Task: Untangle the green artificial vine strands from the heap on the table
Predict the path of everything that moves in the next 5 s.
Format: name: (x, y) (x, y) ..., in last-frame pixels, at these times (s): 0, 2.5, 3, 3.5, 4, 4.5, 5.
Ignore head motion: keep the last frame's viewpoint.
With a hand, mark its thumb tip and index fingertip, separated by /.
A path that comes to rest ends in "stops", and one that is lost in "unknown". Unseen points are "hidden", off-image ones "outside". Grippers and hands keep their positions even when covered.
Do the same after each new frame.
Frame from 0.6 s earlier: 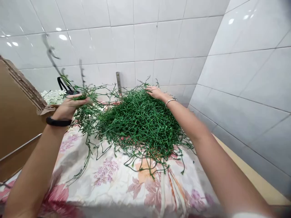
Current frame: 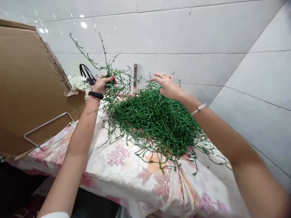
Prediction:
large bunch of green vine strands: (114, 84) (91, 89) (88, 71) (105, 120) stops
small tangle of green vine strands: hidden hidden hidden (81, 132) (81, 132) (74, 126) (67, 120)
left hand: (115, 74)/(114, 79) (104, 74)/(104, 70) (93, 61)/(96, 66) (95, 100)/(93, 92) (97, 92)/(91, 80) unknown

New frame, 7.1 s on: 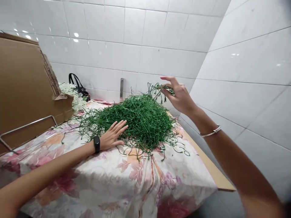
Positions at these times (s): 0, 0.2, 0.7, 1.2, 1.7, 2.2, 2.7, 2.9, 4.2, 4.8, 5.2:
small tangle of green vine strands: (159, 92) (153, 90) (130, 66) (134, 136) (136, 140) (137, 144) (132, 147) (131, 147) (134, 143) (134, 140) (134, 140)
floral tablecloth: (118, 170) (118, 170) (118, 170) (118, 170) (118, 170) (118, 170) (121, 180) (120, 183) (116, 186) (123, 167) (123, 167)
left hand: (125, 144)/(129, 126) (118, 132)/(121, 118) (120, 150)/(127, 137) (140, 130)/(141, 120) (136, 132)/(136, 133) (137, 138)/(136, 138) (136, 138)/(135, 137) (137, 139)/(137, 138) (139, 133)/(142, 131) (135, 132)/(138, 130) (132, 131)/(136, 128)
right hand: (161, 90)/(160, 78) (153, 89)/(152, 73) (131, 53)/(130, 37) (133, 138)/(130, 126) (146, 134)/(144, 129) (142, 141)/(141, 136) outside outside/(149, 217) (204, 164)/(207, 168) (141, 128)/(142, 129) (140, 134)/(140, 130)

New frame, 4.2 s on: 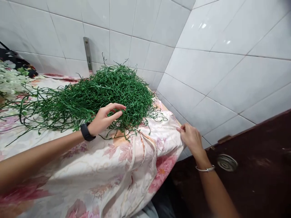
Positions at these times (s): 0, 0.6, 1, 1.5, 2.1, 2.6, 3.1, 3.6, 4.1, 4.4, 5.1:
small tangle of green vine strands: (118, 124) (118, 121) (117, 121) (119, 126) (101, 117) (100, 114) (105, 115) (110, 117) (114, 116) (112, 119) (112, 121)
floral tablecloth: (105, 163) (108, 155) stops
left hand: (123, 112)/(126, 109) (118, 112)/(121, 109) (114, 112)/(118, 107) (118, 119)/(121, 116) (107, 107)/(109, 105) (103, 106)/(105, 103) (110, 112)/(112, 109) (112, 112)/(111, 109) (116, 116)/(115, 114) stops
right hand: (180, 128)/(181, 130) (125, 106)/(126, 107) (123, 113)/(123, 109) (122, 120)/(123, 120) (120, 141)/(112, 136) (119, 123)/(109, 123) (113, 118)/(107, 117) (139, 110)/(129, 111) (122, 112)/(121, 111) (120, 118)/(119, 112) (122, 117)/(117, 115)

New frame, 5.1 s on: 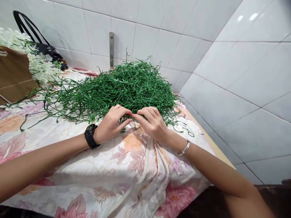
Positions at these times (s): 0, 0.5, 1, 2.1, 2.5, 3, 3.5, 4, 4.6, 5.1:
small tangle of green vine strands: (126, 122) (127, 123) (126, 123) (127, 135) (126, 141) (124, 134) (124, 133) (123, 130) (123, 132) (123, 134)
left hand: (132, 120)/(132, 116) (132, 119)/(133, 116) (133, 121)/(134, 119) (138, 134)/(140, 132) (139, 135)/(136, 139) (136, 126)/(135, 116) (134, 123)/(135, 114) (136, 128)/(134, 119) (133, 124)/(133, 124) (136, 126)/(131, 131)
right hand: (138, 119)/(133, 116) (137, 120)/(133, 115) (138, 120)/(133, 117) (143, 117)/(143, 114) (162, 94)/(167, 94) (148, 112)/(144, 109) (135, 128)/(133, 125) (137, 127)/(138, 128) (135, 131)/(128, 122) (143, 117)/(141, 111)

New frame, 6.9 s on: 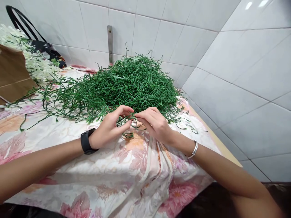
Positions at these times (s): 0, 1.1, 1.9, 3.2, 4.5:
small tangle of green vine strands: (127, 126) (129, 126) (131, 131) (131, 125) (130, 129)
left hand: (132, 121)/(135, 111) (135, 122)/(138, 116) (138, 127)/(136, 130) (135, 117)/(134, 112) (134, 126)/(134, 125)
right hand: (140, 119)/(136, 117) (144, 116)/(140, 119) (148, 119)/(146, 108) (154, 111)/(144, 109) (142, 128)/(145, 129)

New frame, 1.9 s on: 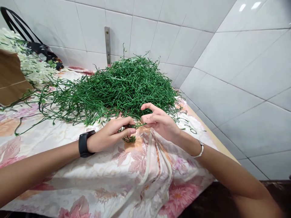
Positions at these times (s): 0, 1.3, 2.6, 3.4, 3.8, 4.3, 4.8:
small tangle of green vine strands: (129, 133) (129, 127) (129, 131) (129, 127) (128, 130) (127, 133) (122, 138)
left hand: (136, 128)/(134, 131) (133, 118)/(132, 113) (132, 128)/(132, 126) (131, 120)/(131, 119) (133, 124)/(134, 122) (135, 123)/(134, 125) (134, 123)/(134, 130)
right hand: (146, 120)/(144, 109) (152, 112)/(142, 110) (141, 129)/(143, 130) (144, 115)/(140, 114) (136, 127)/(139, 122) (139, 125)/(134, 126) (141, 122)/(139, 114)

